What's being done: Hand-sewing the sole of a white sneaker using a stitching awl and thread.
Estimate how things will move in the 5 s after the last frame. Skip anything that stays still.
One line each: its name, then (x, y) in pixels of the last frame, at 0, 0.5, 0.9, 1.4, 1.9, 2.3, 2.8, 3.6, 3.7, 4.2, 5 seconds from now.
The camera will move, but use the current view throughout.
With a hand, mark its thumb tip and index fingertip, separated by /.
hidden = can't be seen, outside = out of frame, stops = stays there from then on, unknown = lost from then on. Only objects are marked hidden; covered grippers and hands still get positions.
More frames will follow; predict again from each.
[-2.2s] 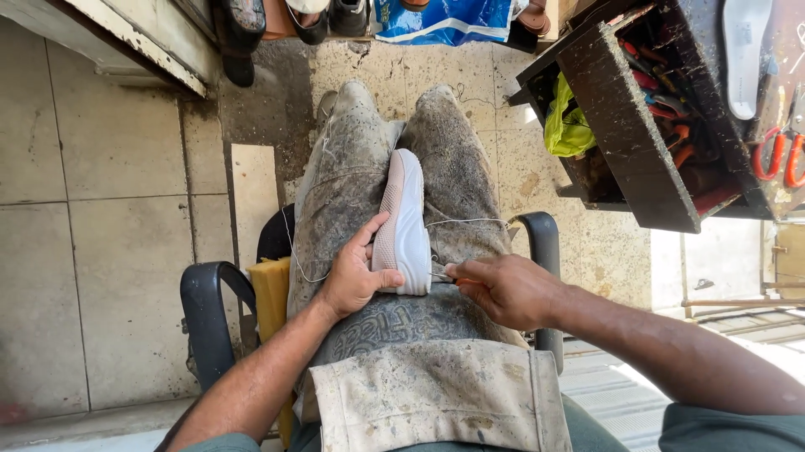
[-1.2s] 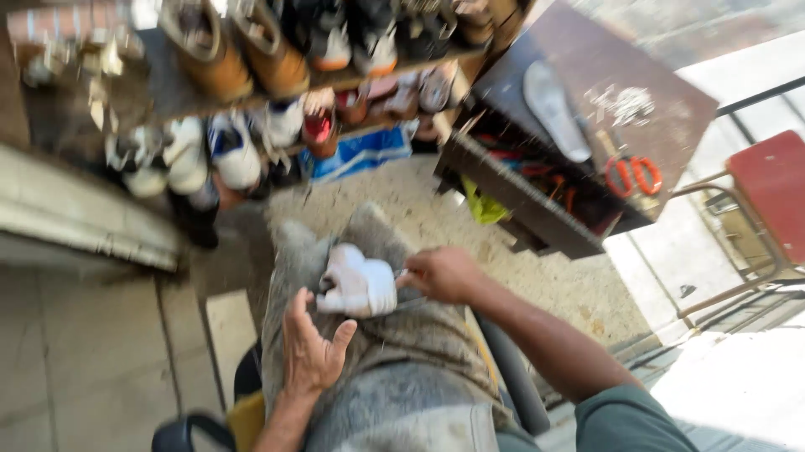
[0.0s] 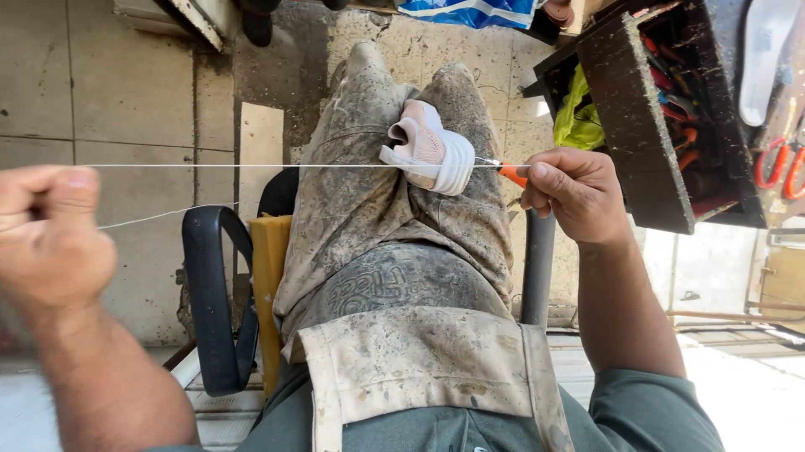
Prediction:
white and pink sneaker: (430, 151) (430, 151) (430, 151) (430, 151) (437, 149) (434, 139) (435, 151) (427, 148) (420, 149) (386, 141) (386, 141)
orange-handled stitching awl: (513, 173) (523, 174) (523, 174) (523, 174) (533, 179) (539, 182) (601, 187) (682, 194) (710, 215) (529, 228) (471, 182)
white sewing thread: (252, 166) (320, 213) (391, 219) (349, 203) (344, 127) (332, 203) (353, 132) (536, 176) (544, 183) (456, 202) (434, 164)
left hand: (76, 170)/(80, 180) (244, 209)/(218, 169) (351, 223)/(355, 229) (358, 180)/(373, 187) (443, 163)/(419, 138) (445, 172)/(427, 152) (440, 181)/(420, 166) (422, 183)/(400, 163) (408, 184)/(395, 167) (262, 153)/(246, 144) (200, 163)/(169, 147)
right hand: (533, 169)/(521, 177) (420, 240)/(428, 257) (436, 222)/(436, 230) (453, 207)/(450, 202) (484, 161)/(477, 162) (490, 158)/(480, 163) (466, 178)/(469, 179) (630, 185)/(661, 200) (656, 197)/(686, 212) (519, 242)/(520, 219) (437, 178)/(434, 154)

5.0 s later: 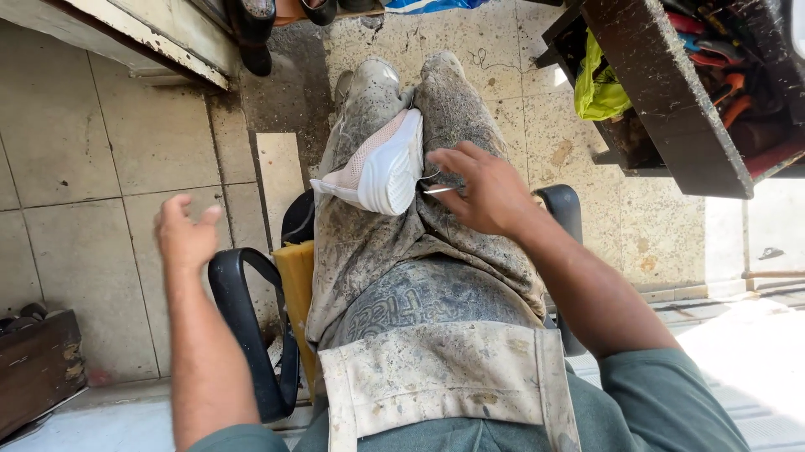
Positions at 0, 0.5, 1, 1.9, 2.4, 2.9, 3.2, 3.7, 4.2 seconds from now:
orange-handled stitching awl: (472, 191) (449, 186) (438, 190) (505, 186) (477, 224) (428, 211) (426, 208) (425, 206) (438, 202)
white sewing thread: (430, 178) (420, 181) (416, 174) (454, 142) hidden hidden hidden hidden hidden
left hand: (216, 211)/(187, 200) (393, 210)/(373, 150) (388, 209)/(368, 148) (376, 192)/(361, 129) (372, 195)/(360, 133) (370, 198)/(359, 136) (370, 199)/(358, 136) (374, 200)/(361, 137) (395, 217)/(374, 150)
right hand: (436, 192)/(429, 168) (427, 170)/(423, 176) (411, 196)/(414, 190) (538, 112)/(517, 128) (478, 251)/(474, 215) (436, 228)/(423, 198) (434, 221)/(421, 192) (435, 222)/(418, 194) (460, 228)/(435, 206)

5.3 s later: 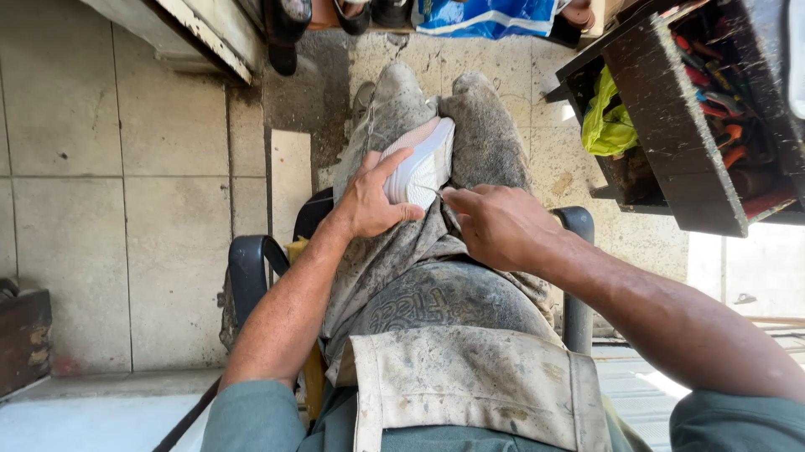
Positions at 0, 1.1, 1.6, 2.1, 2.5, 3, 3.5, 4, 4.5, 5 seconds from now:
white and pink sneaker: (420, 163) (433, 210) (439, 214) (450, 214) (461, 188) (472, 179) stops
orange-handled stitching awl: (455, 200) (515, 262) (497, 262) (543, 246) (589, 229) (607, 198) (604, 201) (599, 205) (595, 209) (540, 200)
white sewing thread: hidden (352, 213) (352, 213) (352, 213) (353, 203) (354, 190) (354, 178) (354, 202) stops
left hand: (425, 217)/(408, 151) (409, 241)/(397, 190) (421, 248)/(404, 195) (435, 252)/(413, 200) (445, 209)/(423, 168) (434, 214)/(413, 159) (293, 185)/(311, 178) (435, 188)/(448, 184) (462, 207)/(474, 190) (470, 209)/(458, 184)
right hand: (464, 217)/(445, 203) (507, 271)/(491, 262) (482, 270)/(485, 262) (464, 263)/(488, 262) (481, 210)/(501, 220) (501, 186)/(512, 186) (498, 188)/(505, 186) (509, 186)/(507, 190) (511, 184)/(517, 204) (505, 203)/(508, 204)

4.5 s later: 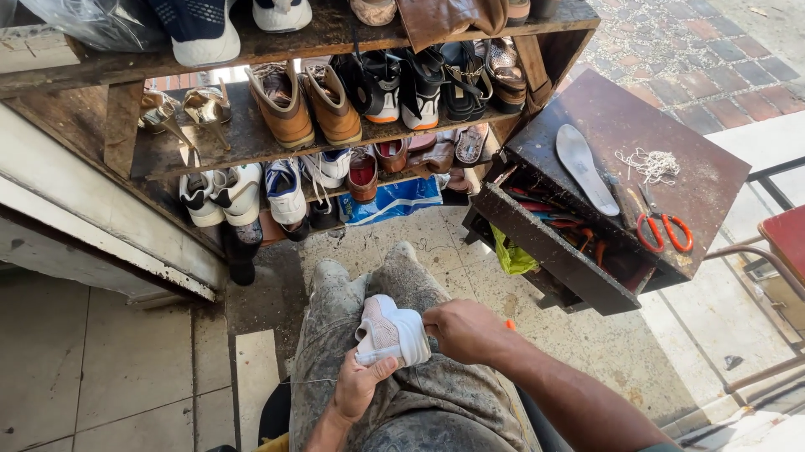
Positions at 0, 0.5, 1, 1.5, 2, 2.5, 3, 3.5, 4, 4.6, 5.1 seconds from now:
white and pink sneaker: (392, 333) (391, 333) (400, 331) (364, 339) (354, 342) (365, 335) (358, 331) (346, 317) (349, 317) (349, 324) (339, 324)
orange-handled stitching awl: (484, 326) (445, 333) (521, 307) (433, 394) (435, 389) stops
white sewing thread: (311, 382) (310, 378) (457, 323) (418, 356) (392, 347) (384, 342) (381, 322) (382, 295) (382, 296) (388, 310) (367, 314)
left hand: (396, 356)/(404, 339) (401, 356)/(388, 338) (419, 348)/(380, 329) (359, 375)/(333, 351) (278, 366)/(268, 356) (383, 356)/(350, 317) (365, 348)/(333, 314) (342, 329)/(321, 307) (339, 312)/(323, 295) (343, 320)/(325, 301) (333, 322)/(313, 304)
right hand: (429, 325)/(439, 340) (428, 342)/(433, 342) (455, 334)/(500, 319) (420, 418)/(415, 392) (401, 353)/(396, 333) (401, 346)/(410, 333) (440, 307)/(419, 289) (383, 322)/(403, 322) (396, 330)/(400, 322) (403, 316)/(419, 330) (364, 319)/(365, 317)

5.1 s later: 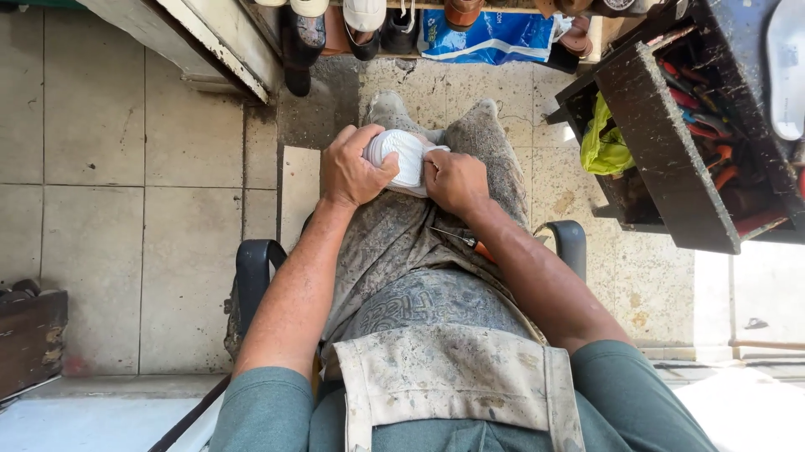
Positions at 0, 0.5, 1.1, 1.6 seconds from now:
white sewing thread: (428, 161) (460, 162) (286, 179) (286, 196)
left hand: (398, 157)/(381, 130) (348, 124)/(355, 116) (195, 151)/(186, 156) (140, 229)/(127, 223)
right hand: (427, 164)/(427, 163) (505, 180)/(503, 186) (499, 193)/(498, 199) (474, 188)/(474, 191)

